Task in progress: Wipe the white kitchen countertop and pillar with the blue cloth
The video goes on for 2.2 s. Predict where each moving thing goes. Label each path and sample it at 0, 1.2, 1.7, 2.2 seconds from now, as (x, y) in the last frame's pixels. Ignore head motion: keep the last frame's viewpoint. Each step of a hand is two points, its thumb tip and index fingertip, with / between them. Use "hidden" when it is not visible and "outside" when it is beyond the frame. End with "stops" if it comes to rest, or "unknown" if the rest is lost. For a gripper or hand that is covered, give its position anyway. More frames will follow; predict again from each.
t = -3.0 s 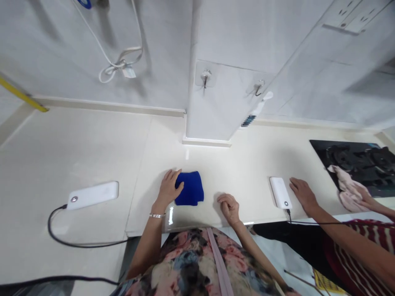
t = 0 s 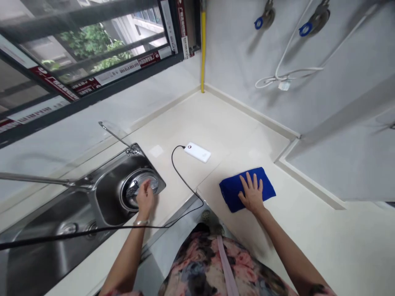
blue cloth: (247, 189) (249, 135) (239, 186) (248, 159)
left hand: (150, 187)/(150, 180) (162, 163)/(151, 164) unknown
right hand: (240, 191)/(240, 176) (244, 135)/(246, 126) (239, 190)/(234, 172) (245, 160)/(245, 147)

